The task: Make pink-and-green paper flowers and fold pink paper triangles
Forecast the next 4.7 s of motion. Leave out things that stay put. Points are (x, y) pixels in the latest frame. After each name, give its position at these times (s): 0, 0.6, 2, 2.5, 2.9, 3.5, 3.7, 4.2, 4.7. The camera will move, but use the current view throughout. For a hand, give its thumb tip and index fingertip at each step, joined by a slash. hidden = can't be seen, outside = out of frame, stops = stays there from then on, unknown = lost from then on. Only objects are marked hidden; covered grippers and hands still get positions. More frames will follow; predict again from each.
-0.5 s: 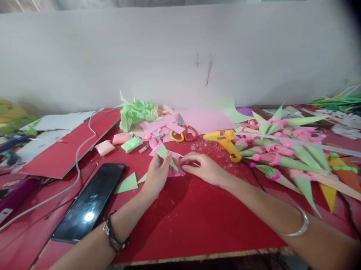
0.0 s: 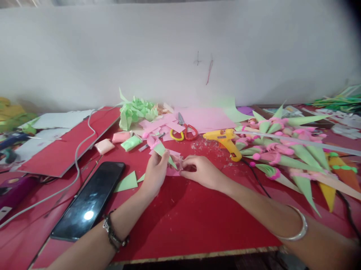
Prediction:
clear plastic bag of pink clay: (175, 166) (175, 167) (177, 165) (179, 162) (181, 162) (180, 164) (181, 164) (182, 163) (185, 167)
left hand: (170, 150)/(173, 158) (169, 150)/(171, 158) (170, 151)/(171, 158) (171, 152)/(171, 157) (170, 152)/(171, 157) (171, 153)/(172, 159) (171, 152)/(173, 159) (172, 153)/(174, 159) (177, 156)/(179, 163)
right hand: (180, 174)/(179, 175) (179, 176)/(177, 178) (188, 173)/(189, 176) (195, 165)/(192, 166) (196, 162)/(190, 163) (192, 172)/(189, 172) (192, 172)/(193, 173) (194, 155)/(192, 156) (194, 149)/(190, 149)

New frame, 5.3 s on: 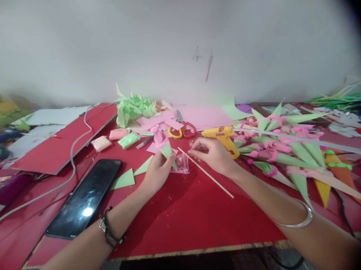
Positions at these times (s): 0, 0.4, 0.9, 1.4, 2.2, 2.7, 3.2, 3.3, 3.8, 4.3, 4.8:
green paper cone flower with pink top: (165, 149) (170, 151) (178, 158) (180, 161) (162, 148) stops
clear plastic bag of pink clay: (181, 164) (181, 164) (181, 164) (181, 164) (181, 163) (179, 162) (178, 162) (177, 163) (177, 169) (173, 170) (175, 171)
left hand: (174, 154)/(176, 161) (183, 156)/(185, 165) (188, 166)/(190, 174) (193, 169)/(190, 182) (175, 151)/(174, 162) (173, 151)/(174, 162) (172, 151)/(173, 161) (172, 150)/(173, 161) (173, 150)/(174, 161) (171, 151)/(172, 161) (169, 152)/(171, 159)
right hand: (190, 151)/(190, 153) (189, 150)/(186, 150) (186, 154)/(183, 152) (184, 155)/(187, 150) (191, 159)/(189, 158) (186, 165)/(180, 159) (184, 169)/(181, 164) (184, 171)/(179, 164) (186, 178)/(180, 175) (179, 177)/(175, 172) (180, 175)/(180, 175)

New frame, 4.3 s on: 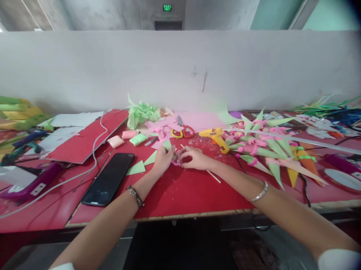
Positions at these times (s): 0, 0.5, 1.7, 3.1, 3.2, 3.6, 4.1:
green paper cone flower with pink top: (166, 143) (167, 143) (169, 141) (178, 144) (176, 144) (173, 146) (176, 145)
clear plastic bag of pink clay: (177, 158) (178, 159) (180, 171) stops
left hand: (175, 146)/(175, 153) (173, 147)/(174, 153) (175, 146)/(174, 151) (188, 153)/(185, 153) (186, 151)/(185, 154) (187, 149)/(183, 161) (190, 150)/(185, 159)
right hand: (181, 166)/(178, 163) (181, 163)/(181, 164) (192, 151)/(188, 147) (192, 147)/(191, 146) (193, 146)/(191, 147) (193, 146)/(191, 146) (191, 139)/(187, 137)

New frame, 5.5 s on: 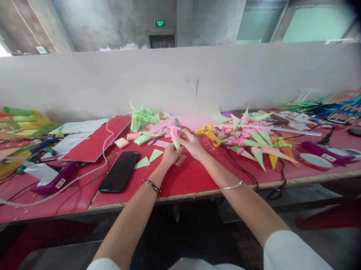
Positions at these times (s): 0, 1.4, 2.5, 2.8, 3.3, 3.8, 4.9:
green paper cone flower with pink top: (176, 142) (159, 140) (158, 140) (159, 140) (160, 140) (162, 140) (162, 137)
clear plastic bag of pink clay: (180, 160) (172, 151) (172, 150) (173, 150) (173, 150) (176, 152) (176, 154)
left hand: (184, 147)/(183, 152) (167, 140)/(171, 147) (166, 140)/(168, 146) (166, 140)/(168, 146) (167, 140)/(169, 146) (168, 140)/(170, 146) (172, 136)/(172, 143)
right hand: (176, 138)/(176, 131) (176, 150)/(173, 150) (177, 155)/(178, 155) (178, 155)/(180, 154) (178, 155)/(181, 155) (182, 142)/(182, 143) (182, 142)/(184, 149)

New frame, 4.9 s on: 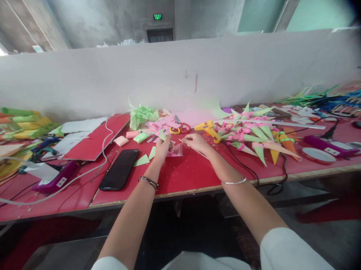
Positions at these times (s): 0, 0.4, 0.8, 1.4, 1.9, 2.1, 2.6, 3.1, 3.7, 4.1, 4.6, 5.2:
green paper cone flower with pink top: (161, 134) (158, 136) (157, 136) (158, 137) (160, 136) (161, 136) (162, 137) (162, 137) (163, 135) (164, 135) (164, 135) (170, 135)
left hand: (171, 133)/(171, 140) (167, 132)/(168, 140) (166, 132)/(168, 141) (165, 133)/(169, 143) (168, 135)/(171, 145) (168, 135)/(172, 145) (168, 136)/(173, 146) (168, 136)/(173, 146) (171, 134)/(174, 145) (173, 134)/(175, 146) (173, 134)/(175, 146) (179, 136)/(181, 146)
right hand: (181, 139)/(183, 145) (180, 148)/(178, 148) (175, 155)/(175, 155) (174, 151)/(173, 151) (175, 154)/(174, 155) (175, 151)/(175, 153) (176, 140)/(178, 151) (181, 134)/(182, 142) (180, 138)/(181, 138) (179, 141)/(180, 140) (179, 137)/(181, 139) (181, 136)/(183, 137)

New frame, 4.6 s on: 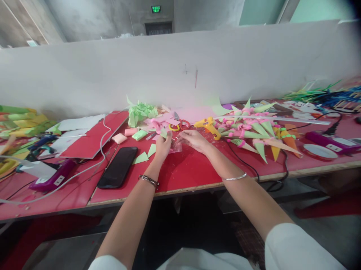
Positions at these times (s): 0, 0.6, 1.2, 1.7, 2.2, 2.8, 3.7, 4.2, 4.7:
green paper cone flower with pink top: (162, 132) (169, 132) (171, 134) (173, 135) (175, 135) (177, 136) (157, 133) stops
thin wooden stick: hidden (191, 146) (191, 146) (191, 146) (191, 146) (191, 146) (191, 146) (190, 155) (187, 157)
left hand: (172, 131)/(174, 143) (178, 133)/(180, 144) (182, 136)/(182, 148) (184, 140)/(184, 145) (185, 141)/(184, 146) (184, 144)/(185, 147) (166, 136)/(166, 138) stops
right hand: (178, 134)/(180, 136) (180, 133)/(182, 134) (180, 132)/(181, 130) (183, 128)/(182, 126) (178, 133)/(178, 132) (178, 133)/(175, 129) (180, 142)/(178, 143) (175, 142)/(175, 141) (175, 148)/(173, 148)

